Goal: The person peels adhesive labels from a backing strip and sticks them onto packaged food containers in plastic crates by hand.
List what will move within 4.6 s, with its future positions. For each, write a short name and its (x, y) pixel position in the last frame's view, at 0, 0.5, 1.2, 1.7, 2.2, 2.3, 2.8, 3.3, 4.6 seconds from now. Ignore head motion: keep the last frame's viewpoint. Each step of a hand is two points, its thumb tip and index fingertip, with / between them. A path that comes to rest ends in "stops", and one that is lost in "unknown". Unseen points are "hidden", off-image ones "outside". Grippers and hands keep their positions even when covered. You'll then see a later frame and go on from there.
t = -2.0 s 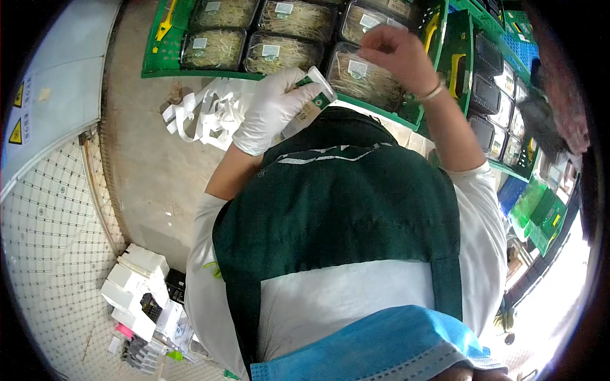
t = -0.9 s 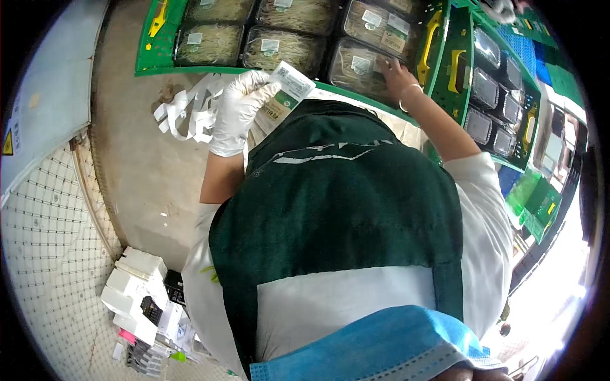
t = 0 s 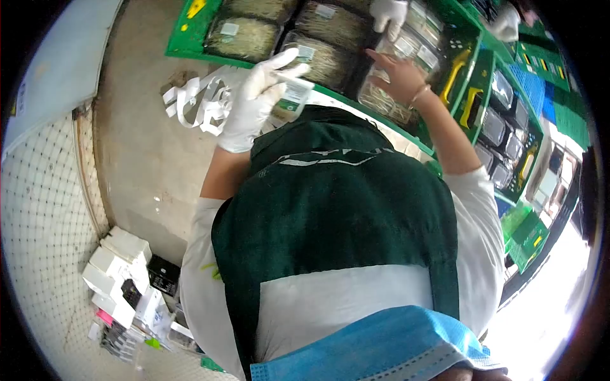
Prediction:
backing strip of labels: (291, 98) (184, 112) (200, 84) (199, 75) (218, 52) (223, 37) (228, 31) (301, 34) (267, 79)
green and white label: hidden hidden (223, 83) (271, 3) stops
green and white label: hidden hidden hidden hidden (223, 38) outside outside outside hidden
left hand: (289, 82)/(298, 63) (182, 112)/(182, 108) (198, 71)/(202, 76) (193, 83)/(196, 82) (216, 43)/(216, 47) (220, 43)/(219, 47) (217, 38)/(220, 31) (297, 40)/(291, 43) (260, 86)/(261, 81)
right hand: (371, 76)/(371, 52) (252, 26)/(252, 12) (205, 59)/(212, 51) outside (229, 25)/(235, 19) outside outside outside (342, 30)/(352, 11)

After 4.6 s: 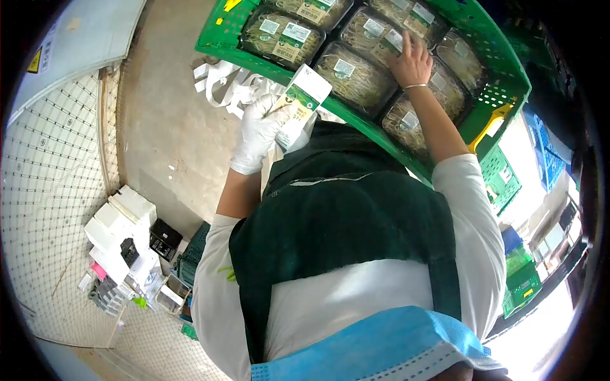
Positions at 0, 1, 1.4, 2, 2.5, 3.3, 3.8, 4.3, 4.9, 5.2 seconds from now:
backing strip of labels: (299, 103) (313, 115) (285, 125) (344, 142) (345, 131) (274, 121) (340, 147) (338, 132) (344, 131) (354, 139)
green and white label: hidden (344, 88) (357, 83) (364, 82) stops
green and white label: hidden hidden hidden (354, 139) (443, 121) (421, 136) stops
green and white label: hidden hidden hidden hidden hidden hidden (352, 141) (449, 97) stops
left hand: (291, 109)/(293, 103) (320, 117)/(313, 117) (282, 128)/(286, 112) (350, 127)/(341, 127) (338, 137)/(339, 123) (262, 122)/(282, 109) (353, 126)/(354, 113) (323, 140)/(328, 128) (343, 117)/(340, 116) (357, 132)/(372, 98)
right hand: (388, 53)/(403, 35) (364, 75)/(365, 67) (371, 75)/(371, 56) (365, 134)/(371, 124) (459, 115)/(464, 103) (409, 125)/(415, 105) (366, 136)/(362, 115) (456, 97)/(464, 81) (419, 116)/(429, 103) (442, 103)/(456, 90)

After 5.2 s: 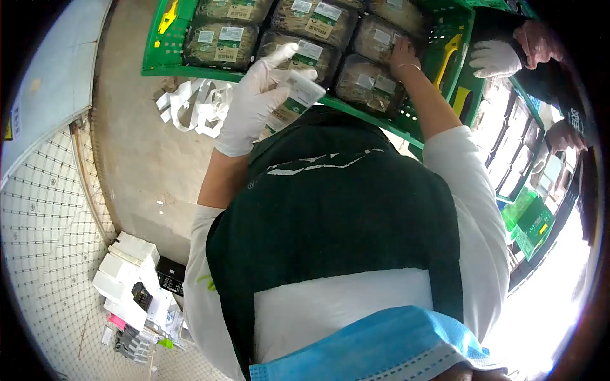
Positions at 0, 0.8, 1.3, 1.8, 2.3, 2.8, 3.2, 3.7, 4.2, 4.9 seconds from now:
backing strip of labels: (293, 100) (301, 83) (292, 144) (342, 225) (408, 260) (465, 236) (474, 227) (470, 210) (487, 204) (491, 201)
green and white label: hidden (412, 16) (407, 15) (446, 126) hidden hidden hidden hidden hidden hidden
green and white label: hidden hidden hidden (341, 213) (448, 212) (474, 168) (473, 161) stops
left hand: (292, 92)/(298, 56) (290, 93)/(289, 85) (285, 146)/(286, 134) (337, 220)/(335, 210) (409, 257)/(414, 248) (468, 231)/(474, 219) (480, 220)/(484, 213) (468, 211)/(467, 209) (487, 202)/(489, 198) (492, 194)/(491, 192)
right hand: (391, 56)/(400, 39) (421, 9)/(424, 0) (403, 19)/(420, 9) (351, 218)/(346, 205) (467, 222)/(470, 220) (478, 175)/(490, 165) (483, 210)/(486, 196) (500, 136)/(507, 127) (504, 175)/(505, 157) (505, 112)/(508, 98)

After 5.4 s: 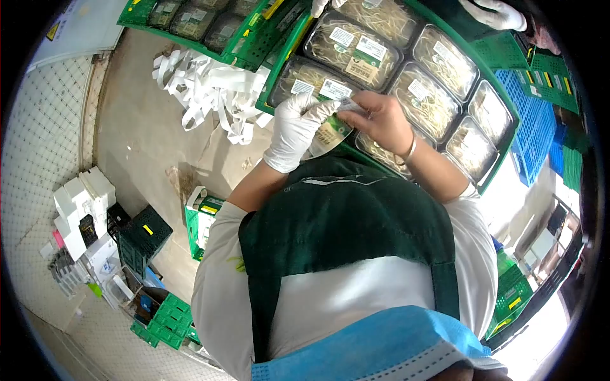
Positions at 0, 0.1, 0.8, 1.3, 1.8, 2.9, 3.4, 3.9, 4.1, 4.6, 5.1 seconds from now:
backing strip of labels: (332, 129) (331, 119) (326, 131) (401, 136) (372, 151) (366, 158) (360, 168) (375, 199) (377, 208) (334, 196) (336, 199)
green and white label: (338, 124) (361, 76) (393, 18) hidden hidden hidden hidden hidden hidden hidden hidden
green and white label: hidden hidden hidden (470, 80) (458, 74) (458, 86) (458, 86) (458, 86) (458, 86) hidden hidden
green and white label: hidden hidden hidden hidden hidden hidden hidden (380, 196) (391, 207) (404, 155) (404, 151)
left hand: (330, 108)/(330, 105) (340, 110)/(339, 101) (323, 121)/(329, 112) (391, 146)/(390, 137) (365, 151)/(369, 145) (353, 168)/(358, 162) (348, 176)/(353, 169) (366, 201)/(371, 188) (376, 203)/(377, 193) (333, 194)/(334, 186) (335, 190)/(342, 170)
right hand: (343, 118)/(347, 109) (385, 68)/(381, 62) (398, 35)/(405, 16) (479, 78)/(486, 69) (455, 81)/(466, 61) (439, 113)/(450, 100) (412, 127)/(418, 106) (392, 205)/(395, 192) (402, 204)/(406, 198) (403, 158)/(417, 138) (381, 160)/(375, 145)

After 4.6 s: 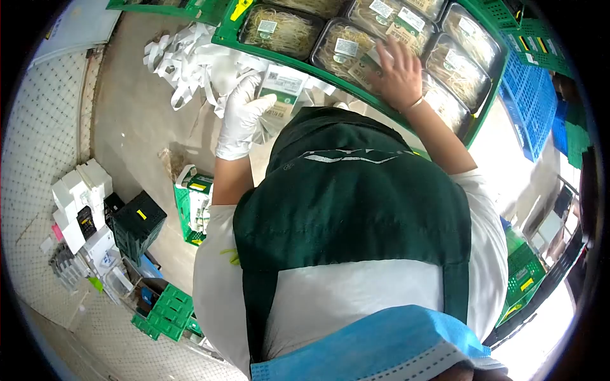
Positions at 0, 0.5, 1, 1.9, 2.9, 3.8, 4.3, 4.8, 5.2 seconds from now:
backing strip of labels: (279, 97) (281, 99) (302, 97) (392, 99) (376, 93) (398, 88) (337, 78) (272, 80) (210, 88)
green and white label: hidden hidden hidden hidden hidden (498, 52) (483, 49) hidden hidden
green and white label: hidden hidden hidden hidden hidden hidden hidden (279, 76) (285, 36)
left hand: (276, 94)/(277, 85) (278, 87)/(284, 64) (293, 80)/(306, 66) (392, 100)/(398, 87) (371, 98)/(371, 84) (391, 86)/(392, 78) (330, 80)/(335, 75) (267, 65)/(268, 60) (206, 90)/(210, 89)
right hand: (370, 69)/(378, 41) (343, 72)/(332, 55) (362, 74)/(374, 40) (453, 125)/(466, 109) (469, 80)/(477, 68) (508, 51)/(514, 43) (476, 52)/(488, 39) (280, 69)/(282, 57) (289, 30)/(288, 13)

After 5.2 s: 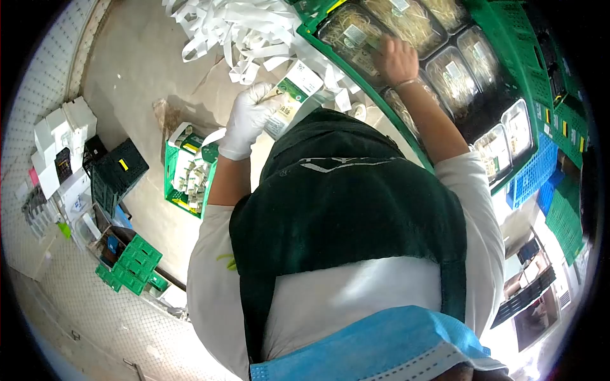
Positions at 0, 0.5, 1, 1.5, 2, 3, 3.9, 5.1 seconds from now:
backing strip of labels: (289, 95) (349, 93) (308, 71) (309, 66) (371, 77) (406, 71) (406, 100) (408, 139)
green and white label: hidden (353, 89) (411, 27) (414, 28) (414, 28) (414, 28) (414, 28) hidden
green and white label: hidden hidden hidden hidden (381, 73) (461, 14) hidden hidden
left hand: (284, 97)/(287, 95) (355, 76)/(351, 76) (297, 73)/(301, 69) (299, 70)/(303, 60) (380, 61)/(377, 58) (400, 71)/(401, 58) (394, 108)/(396, 103) (400, 140)/(403, 128)
right hand: (377, 52)/(385, 34) (363, 86)/(365, 74) (414, 29)/(429, 17) (373, 64)/(390, 38) (393, 64)/(397, 55) (450, 28)/(448, 19) (490, 72)/(507, 67) (466, 95)/(480, 87)

